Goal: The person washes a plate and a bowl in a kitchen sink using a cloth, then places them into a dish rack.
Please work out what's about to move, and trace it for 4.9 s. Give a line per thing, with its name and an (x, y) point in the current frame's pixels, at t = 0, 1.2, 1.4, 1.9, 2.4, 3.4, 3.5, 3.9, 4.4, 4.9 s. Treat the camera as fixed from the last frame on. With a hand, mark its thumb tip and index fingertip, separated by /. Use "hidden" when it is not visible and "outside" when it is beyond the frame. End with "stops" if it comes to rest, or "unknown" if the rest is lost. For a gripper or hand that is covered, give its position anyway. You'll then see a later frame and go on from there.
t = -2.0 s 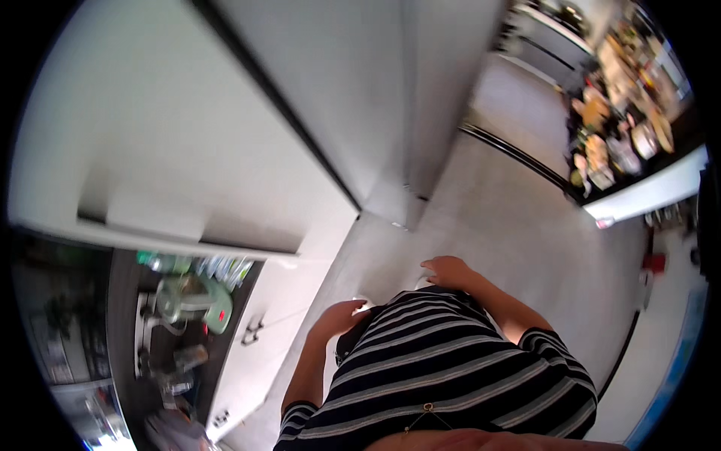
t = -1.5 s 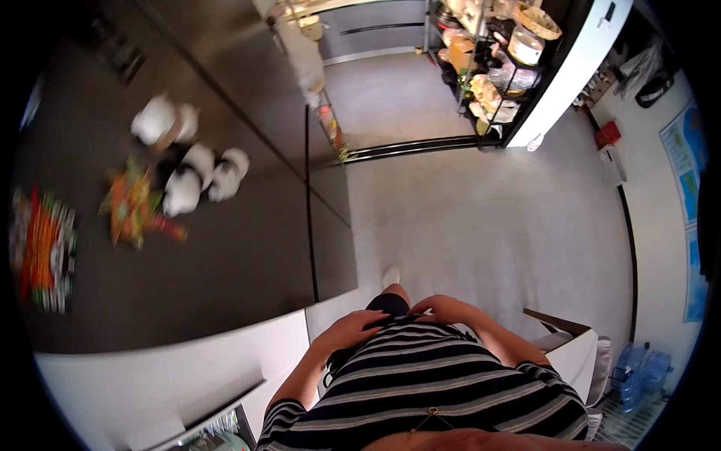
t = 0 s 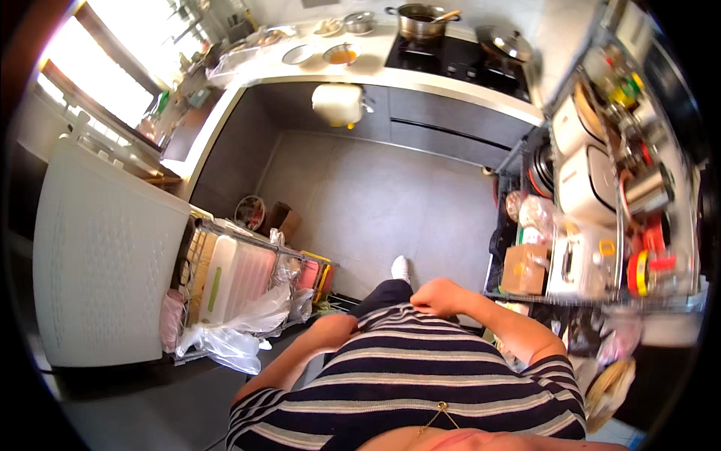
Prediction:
white bowl with dark radial stripes: (341, 54) (341, 54) (341, 54) (347, 55) (337, 52) (216, 77) (213, 79) (195, 114) (199, 116) (205, 111)
pair of brown chopsticks: (346, 56) (346, 56) (346, 56) (353, 56) (344, 50) (219, 71) (216, 73) (196, 107) (199, 111) (199, 102)
left hand: (360, 333)/(351, 333) (287, 143)/(289, 155) (283, 96)/(283, 104) (308, 65)/(304, 73) (301, 72)/(299, 73) (199, 96)/(199, 99) (196, 98)/(195, 101) (207, 106)/(214, 109) (211, 115)/(215, 118) (208, 109)/(207, 115)
right hand: (417, 306)/(420, 302) (329, 93)/(330, 97) (364, 66)/(364, 70) (362, 61)/(362, 64) (355, 57)/(356, 58) (230, 70)/(231, 72) (226, 73)/(226, 75) (206, 108)/(207, 109) (209, 114)/(210, 114) (212, 115)/(209, 120)

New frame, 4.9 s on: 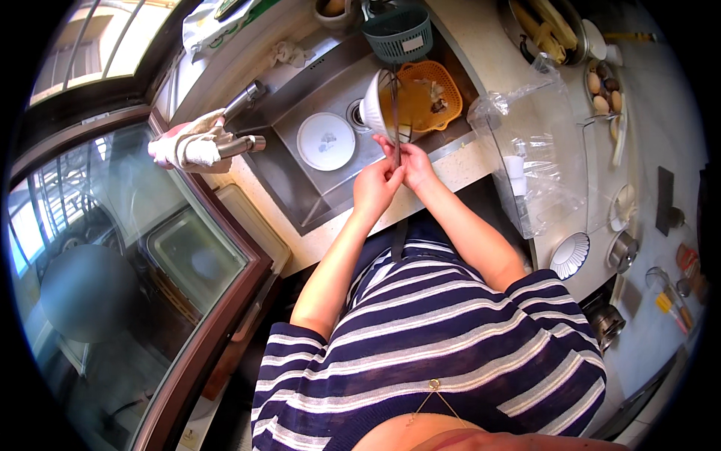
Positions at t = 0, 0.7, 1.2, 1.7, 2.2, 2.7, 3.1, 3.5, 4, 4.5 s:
white bowl with dark radial stripes: (385, 105) (337, 138) (328, 142) stops
pair of brown chopsticks: (395, 118) (317, 153) (320, 146) (340, 138) (334, 143) (343, 140) stops
ladle with wooden handle: (601, 343) (601, 343) (601, 343) (601, 343) (601, 343) (601, 343) (601, 343) (601, 343) (601, 343) (603, 325)
left hand: (403, 169)/(392, 176) (343, 179)/(350, 191) (341, 175)/(347, 186) (336, 164)/(332, 162) (320, 139)/(316, 130) (392, 185)/(392, 174) (525, 290)/(526, 287) (562, 328)/(560, 325) (605, 318)/(608, 310) (610, 313)/(610, 310)
right hand: (396, 143)/(381, 134) (359, 146)/(357, 137) (356, 141)/(369, 132) (354, 160)/(354, 161) (347, 175)/(351, 160) (413, 223)/(415, 204) (506, 315)/(515, 306) (541, 343)/(549, 336) (588, 357)/(588, 354) (609, 345)/(608, 342)

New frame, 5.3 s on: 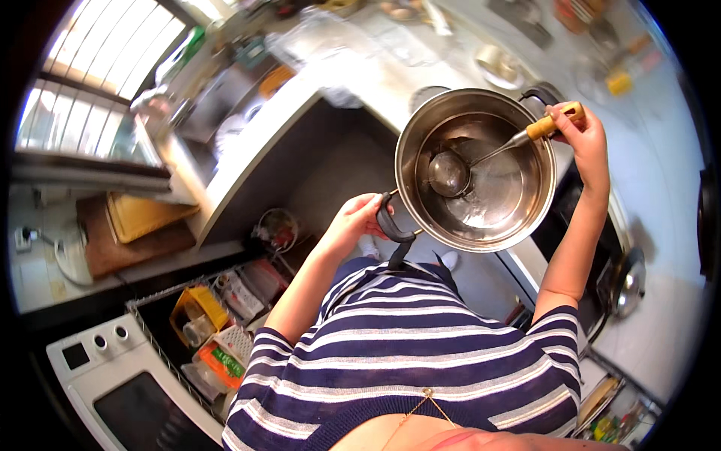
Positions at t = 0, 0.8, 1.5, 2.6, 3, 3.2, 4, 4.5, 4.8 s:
steel pot with black handles: (475, 169) (253, 90) (236, 89) (255, 65) (495, 171) (553, 226) (607, 210) (601, 210) (601, 210)
ladle with wooden handle: (507, 144) (222, 72) hidden (282, 39) (526, 182) (567, 240) (616, 226) (631, 251) (631, 251)
left hand: (380, 194)/(392, 208) (243, 159)/(256, 154) (247, 139)/(248, 135) (190, 103)/(207, 100) (407, 117)/(416, 113) (514, 165)/(516, 163) (595, 162)/(594, 161) (619, 211)/(625, 192) (613, 226)/(618, 209)
right hand: (561, 110)/(558, 109) (193, 62)/(203, 55) (174, 84)/(180, 83) (314, 3)/(322, 2) (583, 207)/(577, 204) (602, 271)/(599, 268) (629, 246)/(630, 242) (641, 286)/(645, 292) (645, 281)/(650, 280)

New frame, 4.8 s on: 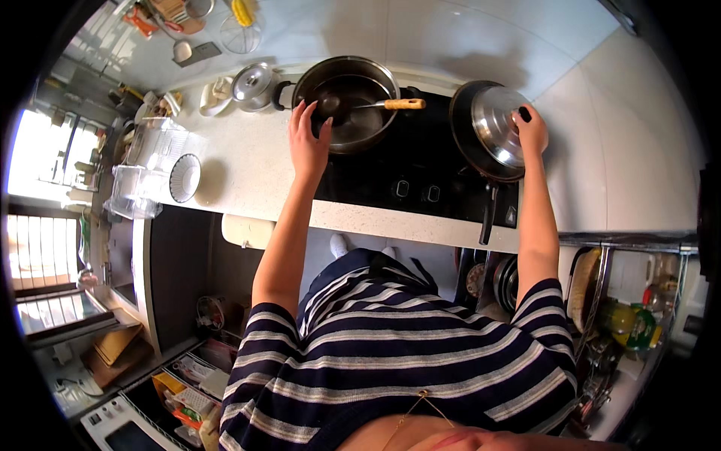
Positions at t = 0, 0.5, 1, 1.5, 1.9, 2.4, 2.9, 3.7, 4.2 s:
white fluted bowl with blue rim: (185, 178) (185, 178) (185, 178) (185, 178) (185, 178) (185, 178) (185, 178) (183, 179) (263, 232)
domed steel lid with black knob: (502, 126) (348, 88) (332, 99) (324, 102) (343, 99) (348, 99) (339, 105) stops
left hand: (333, 118)/(318, 101) (295, 131)/(279, 114) (269, 158)/(268, 150) (310, 154)/(299, 134) (325, 149)/(308, 129) (334, 147)/(312, 128) (274, 170)/(264, 159) (200, 194)/(199, 190) (265, 252)/(269, 242)
right hand: (519, 110)/(530, 104) (349, 70)/(349, 56) (338, 78)/(342, 65) (329, 79)/(335, 65) (342, 74)/(348, 62) (341, 78)/(348, 50) (267, 155)/(266, 142) (248, 216)/(248, 215) (410, 237)/(394, 223)

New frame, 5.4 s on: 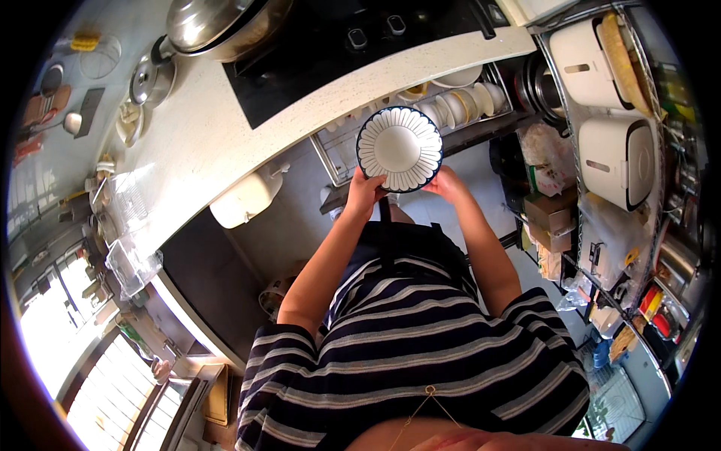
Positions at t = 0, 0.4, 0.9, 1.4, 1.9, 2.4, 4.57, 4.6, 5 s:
white fluted bowl with blue rim: (399, 149) (427, 139) (465, 83) (458, 86) (443, 84) hidden hidden hidden hidden
pull-out dish rack drawer: (417, 141) (417, 141) (417, 141) (418, 146) (402, 138) (390, 111) hidden hidden hidden
clear plastic bin with plastic wrap: (135, 265) (135, 265) (135, 265) (135, 265) (135, 265) (135, 265) (140, 208) (142, 202) (144, 180)
clear plastic bin: (122, 203) (122, 203) (122, 203) (122, 203) (122, 203) (122, 203) (155, 170) (161, 165) (174, 139)
left hand: (384, 176)/(380, 161) (413, 162)/(407, 147) (435, 175)/(440, 176) (394, 206)/(404, 210) (386, 183)/(398, 187) (332, 161)/(341, 158) (158, 251)/(152, 233) (158, 247)/(153, 227) (155, 224)/(153, 204)
right hand: (424, 164)/(417, 169) (451, 172)/(443, 173) (467, 97)/(459, 101) (456, 80)/(450, 83) (414, 154)/(410, 170) (393, 121)/(394, 125) (194, 207)/(198, 199) (198, 203)/(202, 196) (210, 178)/(214, 177)

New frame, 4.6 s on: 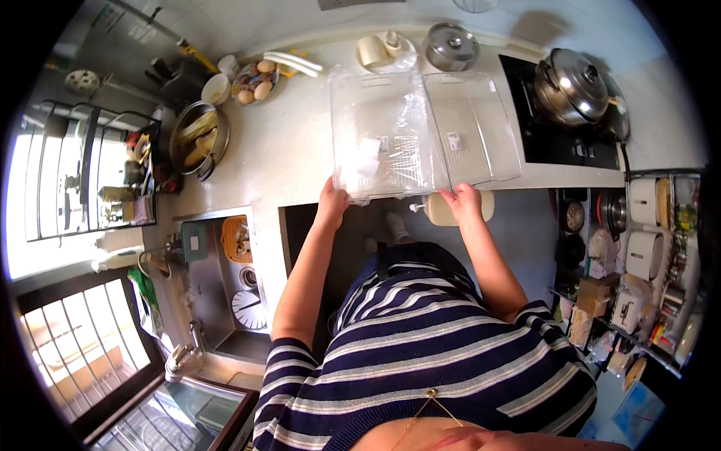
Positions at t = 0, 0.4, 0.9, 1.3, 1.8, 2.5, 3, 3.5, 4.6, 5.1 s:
pair of brown chopsticks: (251, 304) (251, 304) (251, 304) (251, 304) (251, 304) (255, 304) (244, 313) (236, 307) (240, 317) (240, 312)
clear plastic bin with plastic wrap: (385, 135) (409, 118) (403, 114) (403, 114) hidden hidden hidden hidden hidden hidden
clear plastic bin: (473, 129) (489, 121) (479, 114) hidden hidden hidden hidden hidden hidden hidden
blue striped dishcloth: hidden hidden hidden hidden hidden hidden hidden hidden (234, 320) (226, 307)
left hand: (342, 198)/(338, 171) (371, 170)/(366, 148) (362, 163)/(346, 159) (278, 256)/(279, 247) (237, 327)/(240, 320) (207, 320)/(204, 320) (243, 310)/(244, 304) (236, 305)/(237, 297) (241, 310)/(243, 310) (246, 310)/(252, 306)
right hand: (452, 184)/(451, 180) (469, 170)/(467, 172) (439, 173)/(434, 185) (302, 232)/(300, 232) (252, 297)/(254, 294) (264, 301)/(268, 302) (223, 295)/(227, 291) (196, 234)/(197, 228) (230, 315)/(227, 308) (231, 309)/(236, 309)

